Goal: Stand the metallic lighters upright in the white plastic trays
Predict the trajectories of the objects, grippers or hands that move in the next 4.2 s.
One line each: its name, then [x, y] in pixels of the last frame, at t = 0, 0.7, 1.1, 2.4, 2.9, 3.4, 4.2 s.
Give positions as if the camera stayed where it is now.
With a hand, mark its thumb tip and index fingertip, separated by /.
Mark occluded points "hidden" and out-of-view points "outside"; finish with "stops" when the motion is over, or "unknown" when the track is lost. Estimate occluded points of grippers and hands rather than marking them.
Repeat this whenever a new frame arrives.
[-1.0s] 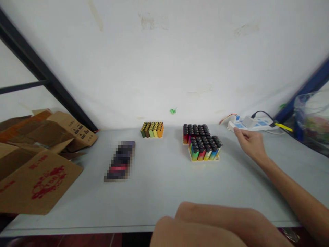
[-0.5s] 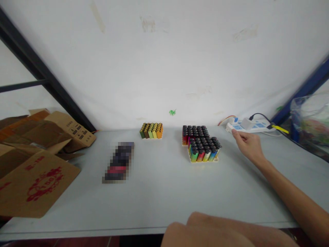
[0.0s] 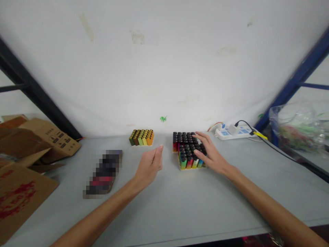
white plastic lighter tray: [192, 167] [179, 163] [176, 162] [187, 176] [199, 164] [206, 165] [204, 164]
left hand: [165, 146]/[164, 159] [173, 140]/[171, 132] [174, 164]/[170, 140] [182, 175]/[181, 157] [197, 157]/[193, 150] [205, 150]/[205, 150] [202, 147]/[204, 149]
right hand: [196, 151]/[193, 136] [180, 145]/[180, 133] [176, 143]/[177, 132] [179, 158]/[180, 147] [199, 143]/[197, 149] [209, 142]/[206, 151] [212, 143]/[210, 153]

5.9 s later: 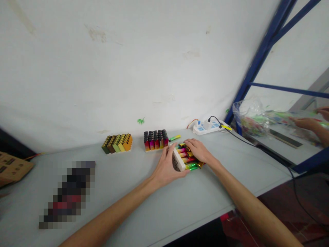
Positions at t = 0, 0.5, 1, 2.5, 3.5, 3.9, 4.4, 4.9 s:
white plastic lighter tray: [178, 160] [178, 160] [181, 160] [179, 160] [173, 159] [163, 162] [137, 167] [141, 169]
left hand: [188, 171]/[178, 143] [187, 171]/[178, 144] [191, 173]/[176, 141] [189, 174]/[177, 143] [183, 171]/[172, 142] [174, 176]/[165, 146] [148, 176]/[138, 161] [146, 176]/[136, 163]
right hand: [186, 142]/[183, 147] [191, 141]/[185, 144] [178, 150]/[172, 149] [183, 149]/[179, 149] [177, 154]/[174, 152] [177, 154]/[174, 152] [168, 147]/[164, 141] [143, 149]/[143, 133]

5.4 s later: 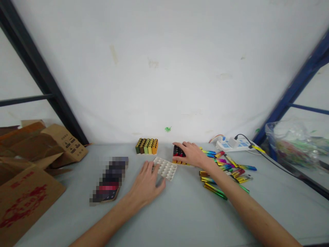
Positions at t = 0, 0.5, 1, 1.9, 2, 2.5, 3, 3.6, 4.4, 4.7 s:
white plastic lighter tray: [166, 168] [160, 159] [174, 148] stops
white plastic lighter tray: [183, 162] [189, 169] [186, 181] [176, 173] [176, 174] [186, 172] [188, 170] [187, 169] stops
left hand: [164, 178]/[163, 168] [158, 170]/[159, 164] [167, 156]/[171, 152] [170, 177]/[167, 157] [178, 183]/[170, 155] [196, 183]/[182, 150] [194, 183]/[188, 151] [194, 183]/[184, 148] stops
right hand: [173, 158]/[174, 143] [179, 166]/[176, 149] [175, 184]/[169, 161] [167, 154]/[177, 151] [169, 151]/[180, 151] [184, 148]/[188, 156] [189, 151]/[188, 151] [186, 156]/[183, 156] [192, 155]/[188, 157] [193, 153]/[190, 156]

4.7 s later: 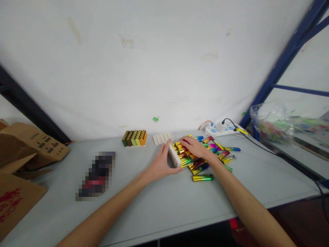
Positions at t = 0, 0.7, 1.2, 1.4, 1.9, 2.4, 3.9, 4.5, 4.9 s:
left hand: [182, 169]/[172, 139] [182, 169]/[172, 140] [182, 169]/[173, 141] [182, 169]/[173, 141] [182, 170]/[173, 141] [182, 170]/[173, 141] [182, 170]/[172, 141] [179, 169]/[172, 140] [186, 165]/[181, 137]
right hand: [181, 141]/[178, 144] [185, 139]/[183, 143] [183, 139]/[184, 146] [180, 141]/[181, 146] [175, 148]/[170, 147] [180, 146]/[177, 148] [177, 149]/[172, 146] [173, 151]/[174, 150] [179, 147]/[178, 149]

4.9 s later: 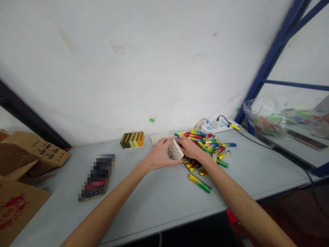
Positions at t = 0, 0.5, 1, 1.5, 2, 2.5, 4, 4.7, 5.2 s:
white plastic lighter tray: [175, 151] [174, 148] [157, 157] [155, 159] [141, 164] [147, 170] [157, 152] [155, 159] [158, 163]
blue and gold metallic lighter: hidden hidden hidden hidden hidden hidden [170, 141] [168, 140] [150, 143]
left hand: [182, 162]/[177, 136] [179, 160]/[176, 136] [162, 168]/[160, 148] [162, 169]/[159, 148] [149, 174]/[142, 159] [148, 186]/[148, 166] [159, 162]/[159, 152] [161, 171]/[157, 156] [166, 177]/[163, 159]
right hand: [175, 146]/[175, 148] [172, 153]/[170, 150] [167, 153]/[167, 151] [162, 158]/[159, 155] [163, 161]/[158, 155] [172, 145]/[170, 143] [170, 143]/[167, 141] [170, 142]/[169, 140] [152, 146]/[152, 141]

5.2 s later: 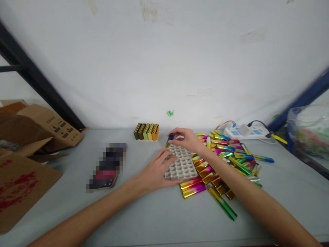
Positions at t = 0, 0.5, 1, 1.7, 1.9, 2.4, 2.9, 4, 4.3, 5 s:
blue and gold metallic lighter: hidden hidden hidden hidden hidden hidden [202, 139] [173, 140] stops
left hand: [180, 181]/[180, 160] [183, 182]/[178, 161] [180, 182]/[178, 161] [176, 181]/[177, 161] [176, 180]/[178, 161] [175, 178]/[176, 158] [174, 175]/[177, 157] [177, 181]/[179, 160] stops
right hand: [169, 142]/[168, 137] [165, 146]/[166, 144] [165, 145]/[166, 143] [165, 145]/[164, 142] [164, 145]/[164, 142] [181, 142]/[178, 136] [202, 140]/[205, 137] [170, 140]/[171, 137] [171, 142]/[171, 139] [197, 143]/[193, 143]

